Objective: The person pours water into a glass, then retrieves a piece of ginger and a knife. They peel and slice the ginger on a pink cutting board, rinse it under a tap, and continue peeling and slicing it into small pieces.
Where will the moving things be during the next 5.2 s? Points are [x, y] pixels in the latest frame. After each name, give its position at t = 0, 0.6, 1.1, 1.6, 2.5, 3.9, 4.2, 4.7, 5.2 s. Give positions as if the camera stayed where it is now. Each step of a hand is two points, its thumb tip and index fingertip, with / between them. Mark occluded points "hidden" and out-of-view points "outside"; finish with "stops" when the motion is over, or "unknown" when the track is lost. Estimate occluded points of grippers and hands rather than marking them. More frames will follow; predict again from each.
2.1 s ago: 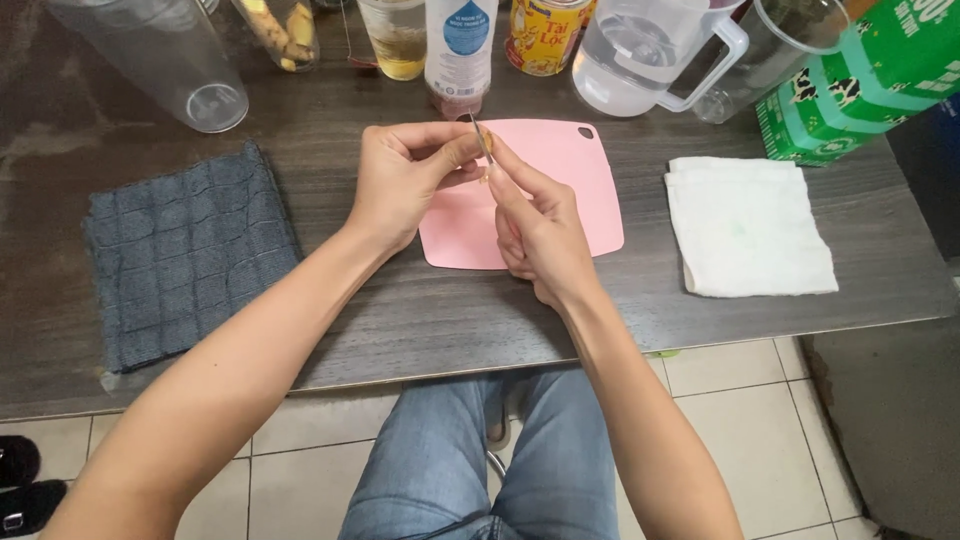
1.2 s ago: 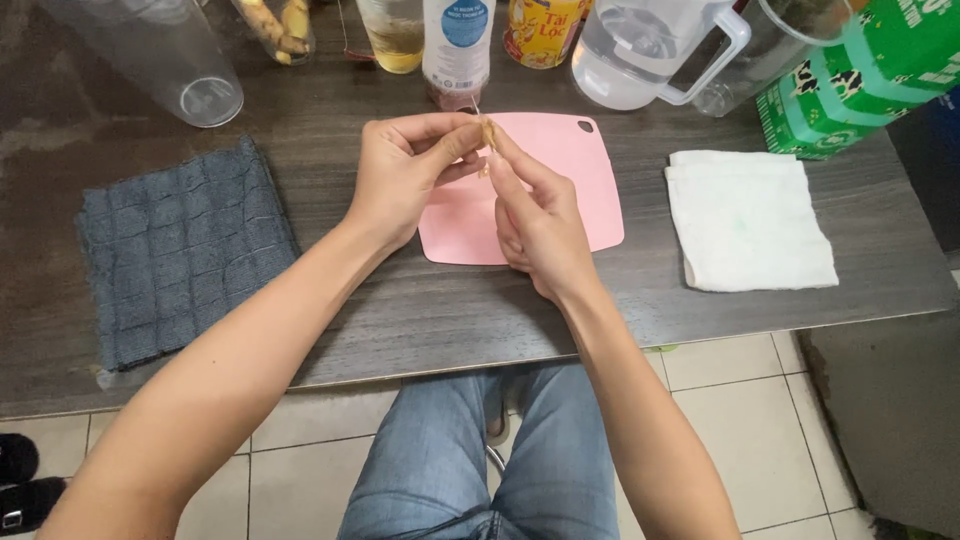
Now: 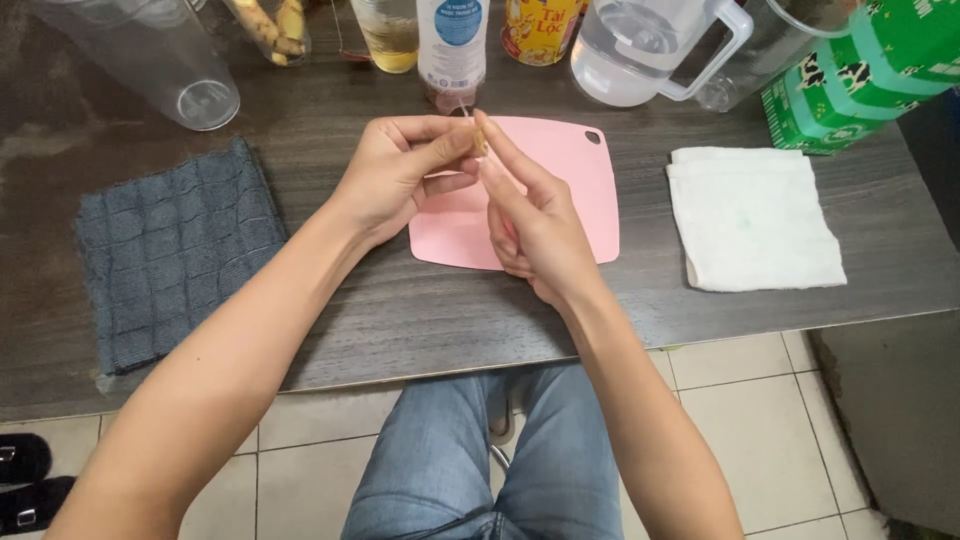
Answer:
small knife with pink handle: [482, 145] [473, 162] [477, 156] [484, 153] [477, 160] [490, 145] [487, 148] [478, 164] [480, 160]
left hand: [472, 129]/[477, 121] [457, 130]/[469, 121] [461, 134]/[470, 126] [464, 135]/[471, 126] [457, 131]/[466, 130] [473, 125]/[482, 138] [473, 137]/[478, 146] stops
right hand: [491, 162]/[483, 111] [477, 173]/[475, 121] [473, 179]/[475, 129] [482, 165]/[480, 119] [473, 172]/[474, 118] [489, 160]/[488, 117] [490, 164]/[484, 126] [477, 176]/[471, 134] [485, 171]/[476, 139]

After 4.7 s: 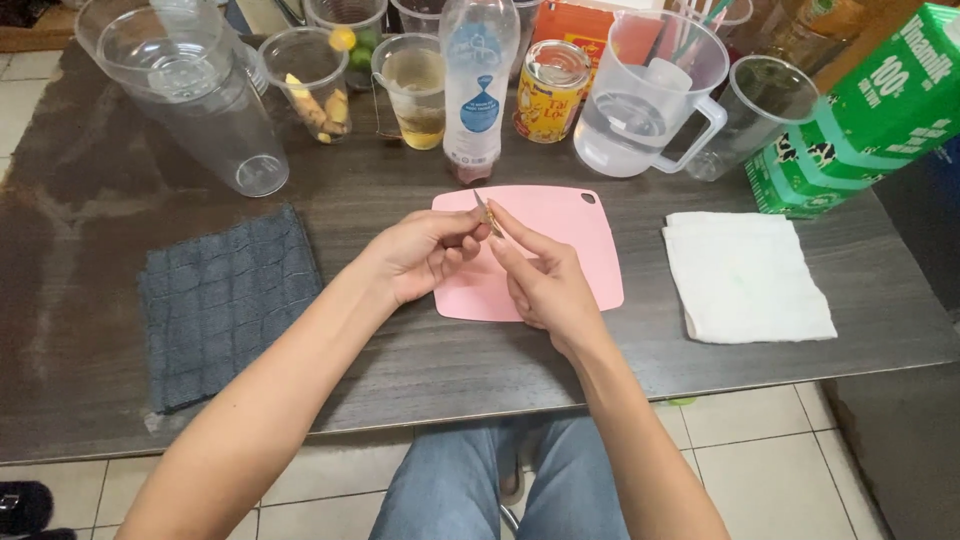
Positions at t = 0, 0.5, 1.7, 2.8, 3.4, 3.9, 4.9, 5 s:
small knife with pink handle: [497, 231] [498, 227] [506, 214] [503, 235] [498, 216] [498, 227] [492, 215] [503, 222]
left hand: [484, 209]/[488, 219] [491, 210]/[492, 218] [477, 200]/[481, 180] [478, 202]/[488, 203] stops
right hand: [496, 241]/[490, 205] [503, 236]/[494, 208] [517, 229]/[508, 201] [493, 242]/[491, 199] [510, 228]/[494, 195] [491, 241]/[487, 194] [506, 232]/[489, 197] [510, 229]/[491, 195]

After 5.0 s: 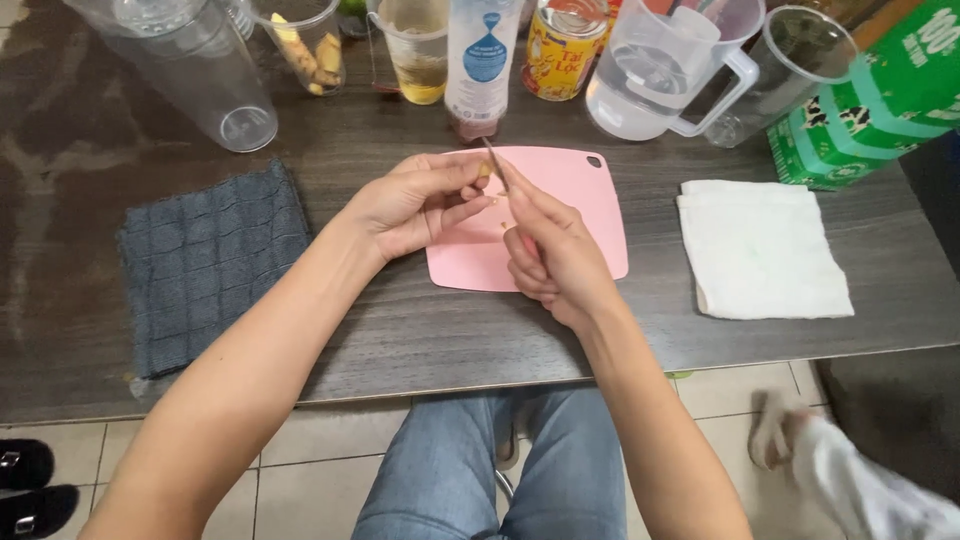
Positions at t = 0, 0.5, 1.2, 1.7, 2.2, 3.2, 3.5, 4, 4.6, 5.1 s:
small knife with pink handle: [506, 185] [492, 191] [497, 197] [519, 170] [530, 211] [530, 217] [524, 219] stops
small piece of ginger: [483, 171] [480, 171] [484, 180] [488, 171] [504, 162] [498, 164] [495, 167] [489, 173] stops
left hand: [479, 164]/[491, 161] [478, 161]/[482, 155] [477, 170]/[467, 170] [486, 165]/[455, 156] [501, 164]/[494, 135] [499, 163]/[455, 162] [494, 170]/[446, 165] [488, 174]/[447, 162] [481, 171]/[443, 166] [480, 174]/[439, 178]
right hand: [514, 193]/[494, 155] [497, 206]/[485, 158] [495, 204]/[483, 163] [526, 186]/[512, 147] [537, 184]/[501, 158] [534, 186]/[502, 157] [524, 192]/[495, 154] [526, 194]/[499, 164] [518, 196]/[495, 155] [521, 192]/[493, 159]

